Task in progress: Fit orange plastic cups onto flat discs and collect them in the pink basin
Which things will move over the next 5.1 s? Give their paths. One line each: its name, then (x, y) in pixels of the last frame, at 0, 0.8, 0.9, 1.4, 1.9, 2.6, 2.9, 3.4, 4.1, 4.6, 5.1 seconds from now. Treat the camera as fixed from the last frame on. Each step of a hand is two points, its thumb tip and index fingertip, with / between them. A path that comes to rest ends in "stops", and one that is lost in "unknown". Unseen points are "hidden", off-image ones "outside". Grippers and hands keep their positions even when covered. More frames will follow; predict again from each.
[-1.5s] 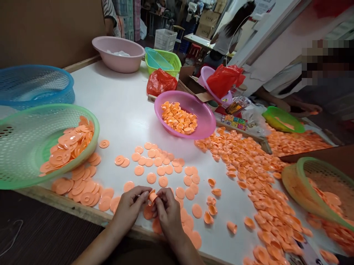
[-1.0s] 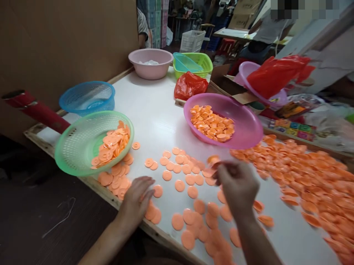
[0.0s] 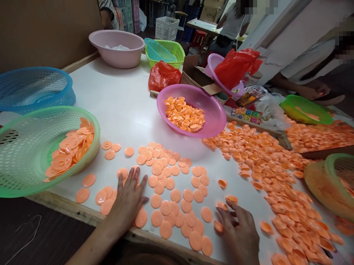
orange plastic cup: (219, 227) (164, 222) (150, 218) (164, 196) (164, 193) (145, 174) (142, 173) (142, 171) (211, 129) hidden hidden
flat orange disc: hidden hidden hidden (136, 151) (136, 153) (140, 174) (138, 174) (139, 171) hidden hidden hidden
orange plastic cup: hidden (222, 183) (222, 183) (222, 183) (222, 183) (222, 183) (222, 183) (222, 183) (222, 183) (222, 184) (151, 172)
left hand: (141, 191)/(146, 177) (142, 210)/(148, 182) (152, 197)/(153, 170) (131, 189)/(138, 180) (139, 172)/(147, 164) (139, 177)/(141, 172) (138, 175)/(141, 174) (140, 171)/(143, 175) (129, 140)/(130, 142) (147, 170)/(149, 167) (143, 176)/(146, 168)
right hand: (223, 206)/(226, 201) (164, 221)/(161, 215) (153, 220)/(147, 214) (160, 198)/(165, 199) (167, 193)/(167, 201) (150, 174)/(150, 173) (148, 172)/(147, 174) (146, 171)/(145, 175) (209, 126)/(208, 127) (224, 183)/(224, 181) (153, 170)/(152, 172)

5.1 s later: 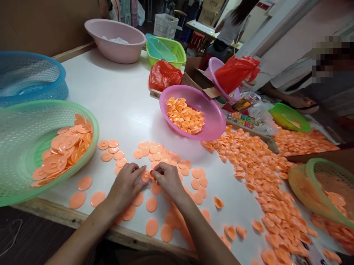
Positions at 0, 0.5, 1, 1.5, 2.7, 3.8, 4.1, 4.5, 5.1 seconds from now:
orange plastic cup: (152, 174) (141, 178) (141, 173) (182, 131) hidden hidden hidden hidden hidden
flat orange disc: (145, 176) (138, 178) (138, 174) hidden hidden hidden hidden hidden hidden
orange plastic cup: (218, 203) (218, 203) (218, 203) hidden (148, 202) (139, 191) (142, 190) (203, 134) hidden
flat orange disc: hidden hidden hidden (84, 187) (141, 200) (140, 193) (140, 192) hidden hidden
left hand: (143, 179)/(146, 170) (138, 178)/(143, 175) (139, 175)/(140, 181) (97, 192)/(98, 192) (138, 202)/(141, 197) (139, 194)/(141, 198) (139, 194)/(139, 200) (147, 210)/(149, 202) (189, 246)/(200, 213)
right hand: (154, 173)/(154, 176) (146, 176)/(144, 178) (144, 175)/(143, 180) (183, 129)/(186, 130) (152, 198)/(153, 200) (146, 195)/(146, 201) (144, 196)/(143, 202) (193, 132)/(195, 132) (230, 240)/(227, 226)

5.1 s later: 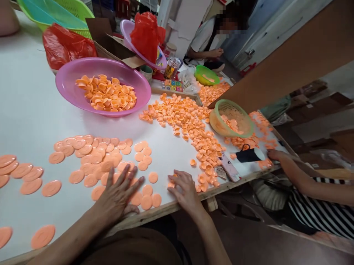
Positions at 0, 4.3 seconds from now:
left hand: (140, 210)/(144, 179) (112, 152)/(110, 153)
right hand: (173, 184)/(170, 176) (127, 165)/(129, 161)

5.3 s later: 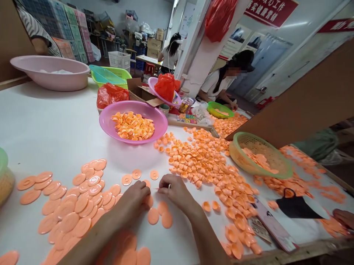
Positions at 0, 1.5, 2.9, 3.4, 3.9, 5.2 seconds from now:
flat orange disc: hidden (153, 222) (162, 218) (162, 218) (162, 218) hidden
flat orange disc: hidden hidden (162, 245) (184, 227) (184, 227) hidden
flat orange disc: hidden hidden (117, 263) (139, 237) (139, 237) hidden
flat orange disc: hidden (146, 261) (146, 261) (149, 262) (174, 240) hidden
left hand: (143, 203)/(145, 203) (123, 231)/(124, 237) (111, 258)/outside (130, 250)/(131, 264) (145, 230)/(145, 241) (107, 185)/(111, 187)
right hand: (163, 191)/(162, 192) (159, 218)/(156, 224) (165, 242)/(163, 246) (151, 258)/(152, 258) (175, 239)/(168, 242) (128, 193)/(124, 199)

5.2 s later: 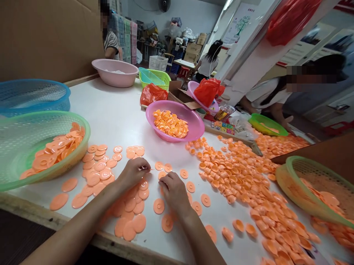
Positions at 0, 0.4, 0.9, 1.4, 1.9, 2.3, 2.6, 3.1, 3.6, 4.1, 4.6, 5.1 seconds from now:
left hand: (146, 169)/(149, 172) (138, 175)/(143, 174) (139, 175)/(139, 180) (136, 158)/(136, 161) (141, 155)/(141, 158) (133, 145)/(134, 149) (133, 150)/(134, 155) (125, 154)/(127, 154) (119, 151)/(123, 149) (128, 147)/(132, 149) (124, 142)/(124, 143) (116, 156)/(115, 156)
right hand: (162, 181)/(158, 185) (149, 186)/(148, 185) (155, 181)/(152, 187) (152, 189)/(150, 191) (153, 151)/(150, 151) (156, 148)/(155, 151) (145, 149)/(142, 146) (148, 150)/(142, 151) (146, 151)/(142, 151) (147, 151)/(143, 151) (133, 160)/(131, 160) (126, 177)/(126, 174)

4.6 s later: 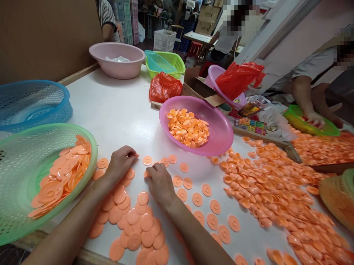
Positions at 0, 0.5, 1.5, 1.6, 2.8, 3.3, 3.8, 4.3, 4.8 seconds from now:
left hand: (135, 156)/(135, 157) (128, 174)/(127, 173) (141, 204)/(142, 205) (144, 208)/(145, 209) (148, 193)/(156, 190) (148, 208)/(152, 210) (146, 230)/(149, 238) (151, 231)/(153, 235) (170, 245)/(174, 245)
right hand: (148, 177)/(145, 177) (141, 199)/(142, 196) (200, 171)/(197, 172) (202, 174)/(199, 175) (161, 235)/(151, 229) (173, 226)/(164, 232) (164, 251)/(161, 247) (186, 237)/(179, 242) (224, 262)/(217, 259)

